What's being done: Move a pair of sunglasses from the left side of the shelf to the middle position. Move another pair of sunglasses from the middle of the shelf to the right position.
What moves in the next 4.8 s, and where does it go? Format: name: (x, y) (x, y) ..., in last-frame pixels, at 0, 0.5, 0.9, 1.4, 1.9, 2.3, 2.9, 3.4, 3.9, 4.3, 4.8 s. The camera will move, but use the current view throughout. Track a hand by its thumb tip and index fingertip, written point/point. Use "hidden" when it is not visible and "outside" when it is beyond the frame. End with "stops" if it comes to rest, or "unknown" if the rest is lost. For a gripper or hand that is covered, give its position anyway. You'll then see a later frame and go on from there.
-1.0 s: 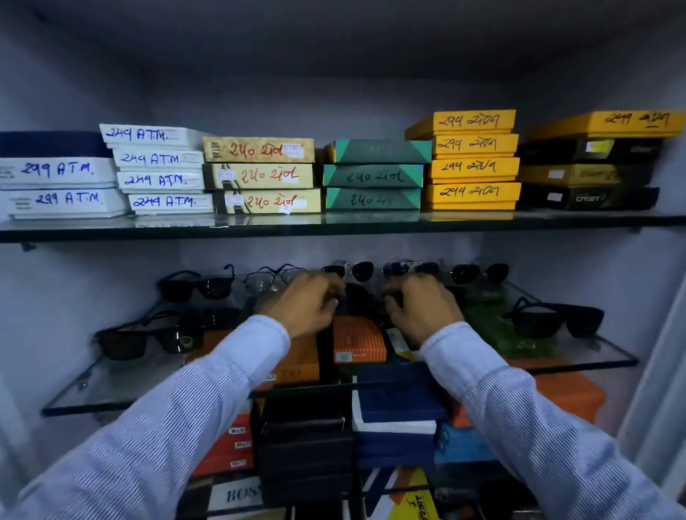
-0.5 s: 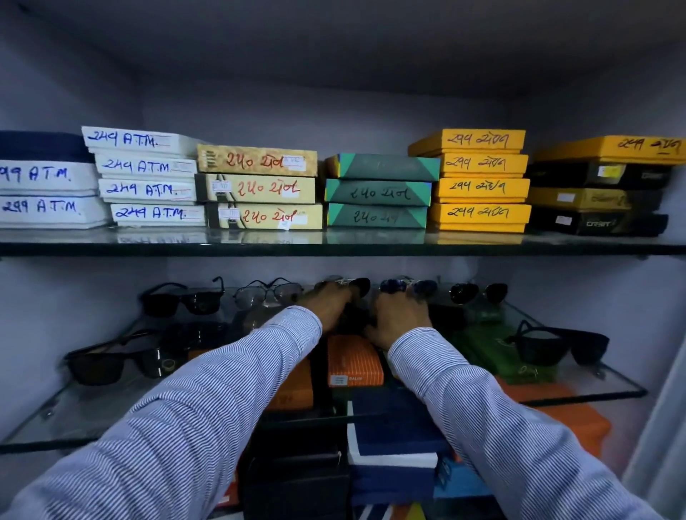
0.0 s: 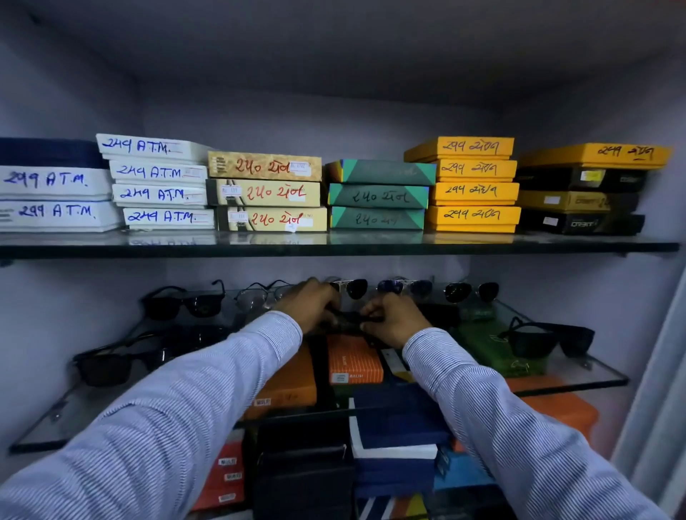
brown-tinted sunglasses: (349, 319) (308, 316) (247, 340) (245, 352) (239, 365) (334, 350) stops
brown-tinted sunglasses: hidden hidden hidden hidden hidden (403, 332) (397, 337) (395, 329) (371, 327) (360, 347) (361, 352)
left hand: (332, 323)/(336, 313) (290, 306)/(294, 294) (226, 317)/(232, 310) (223, 310)/(225, 306) (225, 338)/(223, 329) (320, 314)/(313, 316) (385, 329)/(382, 327) (377, 317)/(385, 318) (360, 322)/(353, 316) (331, 327)/(325, 319) (332, 331)/(325, 324)
right hand: (363, 328)/(360, 317) (324, 313)/(328, 304) (282, 323)/(287, 318) (301, 313)/(318, 302) (297, 325)/(317, 313) (386, 302)/(388, 308) (404, 339)/(402, 336) (406, 343)/(407, 330) (400, 315)/(401, 307) (393, 327)/(396, 319) (391, 334)/(395, 327)

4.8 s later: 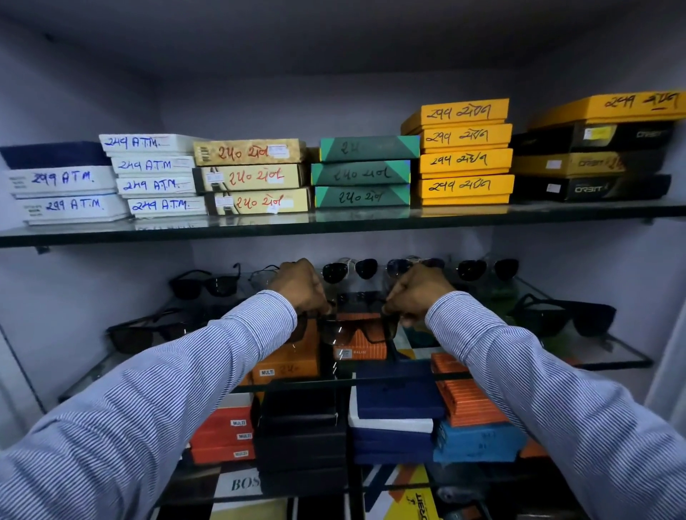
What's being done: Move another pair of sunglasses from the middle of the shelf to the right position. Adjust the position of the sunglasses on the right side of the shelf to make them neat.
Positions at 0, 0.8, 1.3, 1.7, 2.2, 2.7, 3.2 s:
brown-tinted sunglasses: (358, 328) (379, 331) (379, 331) (379, 331) (379, 331) (379, 331) hidden
black sunglasses: (428, 296) (428, 296) (425, 283) (455, 279) (449, 280) (452, 302) (455, 324)
left hand: (329, 308)/(323, 302) (412, 285)/(407, 283) (424, 269)/(408, 276) (439, 282)/(440, 284) (430, 268)/(426, 269) (417, 280)/(411, 276) (425, 310)/(407, 293)
right hand: (387, 311)/(393, 305) (444, 283)/(439, 270) (454, 277)/(450, 271) (478, 279)/(473, 270) (474, 278)/(477, 276) (489, 277)/(501, 277) (484, 308)/(497, 292)

